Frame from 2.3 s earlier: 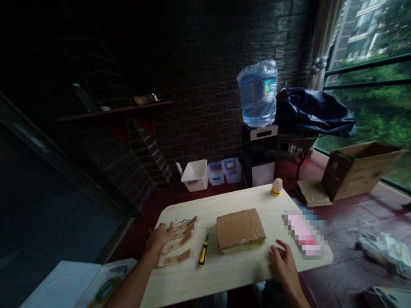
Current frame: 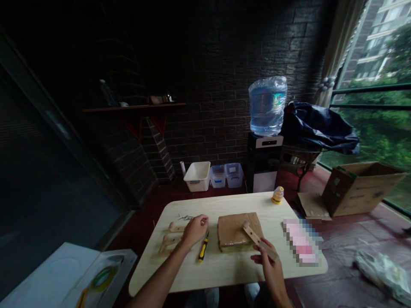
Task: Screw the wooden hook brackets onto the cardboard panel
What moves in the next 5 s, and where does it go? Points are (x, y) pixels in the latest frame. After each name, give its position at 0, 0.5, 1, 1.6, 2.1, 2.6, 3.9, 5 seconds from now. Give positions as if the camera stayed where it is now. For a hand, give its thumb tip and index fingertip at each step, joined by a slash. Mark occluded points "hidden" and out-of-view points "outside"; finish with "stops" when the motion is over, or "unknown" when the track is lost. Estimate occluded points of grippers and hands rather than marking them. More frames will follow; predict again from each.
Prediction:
taped brown cardboard panel: (238, 232) (238, 232) (238, 232) (239, 234) (241, 246) stops
wooden hook bracket: (257, 240) (256, 235) (255, 233) (256, 239) (264, 250) (262, 239) stops
left hand: (207, 221)/(209, 220) (179, 213)/(178, 210) (183, 205)/(182, 207) (221, 220)/(223, 223) (223, 256)/(226, 256) (216, 259)/(218, 256) (237, 271)/(237, 261) (241, 266)/(238, 250)
right hand: (262, 246)/(261, 238) (259, 238)/(258, 234) (255, 235)/(254, 236) (262, 252)/(258, 249) (268, 261)/(263, 259) (262, 243)/(264, 242) (256, 267)/(257, 267) (279, 246)/(277, 245)

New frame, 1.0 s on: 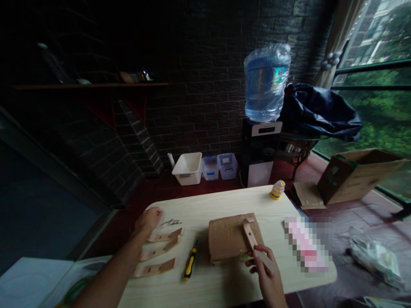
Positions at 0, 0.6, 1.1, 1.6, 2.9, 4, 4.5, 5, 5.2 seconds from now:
taped brown cardboard panel: (232, 238) (234, 245) (238, 267) (237, 277) stops
wooden hook bracket: (255, 245) (257, 256) (268, 273) (264, 254) stops
left hand: (163, 211)/(162, 213) (212, 233)/(214, 235) (213, 289)/(218, 284) outside/(205, 292) outside/(233, 304) (239, 304)/(233, 277) (195, 279)/(197, 265) (195, 293)/(199, 268) (195, 289)/(197, 261)
right hand: (256, 254)/(254, 250) (268, 283)/(260, 272) (280, 307)/(269, 291) (266, 267)/(269, 261) outside/(262, 307) (284, 259)/(281, 257) (284, 260)/(283, 250) (287, 282)/(282, 275) (277, 279)/(272, 269)

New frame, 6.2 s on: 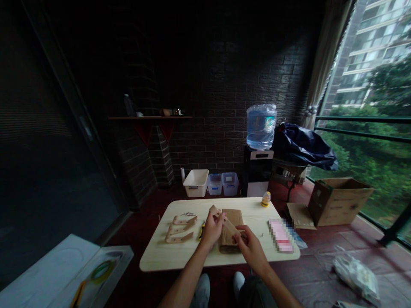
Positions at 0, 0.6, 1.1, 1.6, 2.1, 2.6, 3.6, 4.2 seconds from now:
taped brown cardboard panel: (231, 229) (231, 229) (231, 229) (232, 228) (235, 230) (237, 232) (237, 249) (237, 249)
wooden hook bracket: (230, 226) (233, 232) (249, 218) (243, 220) (257, 214) (271, 212) (238, 203) (238, 212)
left hand: (225, 213)/(223, 212) (242, 225)/(237, 232) (222, 215)/(224, 217) (229, 237)/(222, 229) (230, 230)/(229, 223) (241, 233)/(236, 231) (233, 211)/(234, 209) (228, 213)/(229, 207)
right hand: (237, 235)/(235, 231) (243, 228)/(248, 215) (255, 223)/(254, 229) (246, 228)/(248, 232) (261, 222)/(254, 224) (276, 224)/(269, 224) (234, 209)/(230, 211) (243, 205)/(242, 211)

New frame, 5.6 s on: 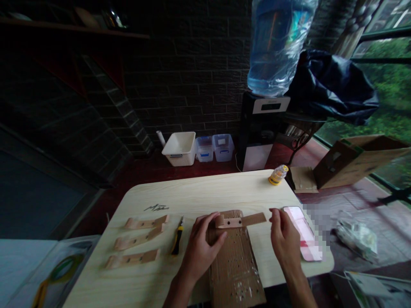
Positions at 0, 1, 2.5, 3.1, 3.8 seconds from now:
small dark screw: (270, 210) (272, 225) hidden (261, 190) (251, 211)
left hand: (220, 232)/(218, 214) (227, 227)/(226, 225) (228, 226)/(227, 219) stops
right hand: (275, 212)/(270, 213) (273, 219)/(272, 217) (256, 219)/(257, 215) (260, 193)/(260, 192) (251, 212)/(251, 213)

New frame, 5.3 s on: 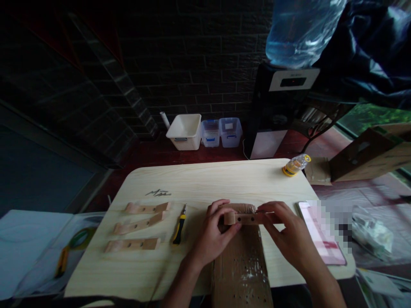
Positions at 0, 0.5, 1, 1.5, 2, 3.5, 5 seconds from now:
wooden hook bracket: (247, 219) (247, 219) (250, 229) (251, 226) (248, 224) (247, 220) (242, 221)
small dark screw: (259, 211) (289, 199) (299, 196) (295, 194) (276, 200) (266, 200) (238, 220)
left hand: (237, 223)/(237, 215) (236, 224)/(236, 216) (239, 236)/(238, 224) (241, 231)/(239, 220) (239, 231)/(237, 218) (238, 228)/(236, 216) (235, 229)/(234, 216)
right hand: (263, 216)/(259, 214) (298, 207)/(298, 200) (307, 203)/(309, 197) (301, 201)/(303, 196) (283, 207)/(282, 200) (273, 206)/(272, 200) (240, 230)/(232, 224)

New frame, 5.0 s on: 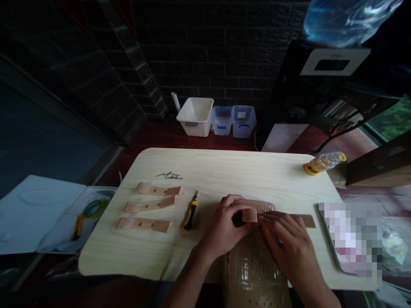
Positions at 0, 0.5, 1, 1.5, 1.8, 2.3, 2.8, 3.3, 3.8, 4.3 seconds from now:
left hand: (258, 225)/(257, 211) (257, 226)/(255, 211) (254, 225)/(256, 213) (255, 225)/(255, 212) (255, 226)/(256, 212) (256, 228)/(257, 214) (254, 226)/(256, 214) (259, 228)/(259, 210) (216, 213)/(218, 201) (199, 246)/(205, 226)
right hand: (265, 227)/(255, 220) (263, 226)/(255, 219) (261, 226)/(257, 226) (262, 227)/(256, 224) (262, 228)/(258, 217) (263, 230)/(258, 218) (316, 226)/(327, 213) (301, 217)/(295, 210) (370, 236)/(346, 216) outside

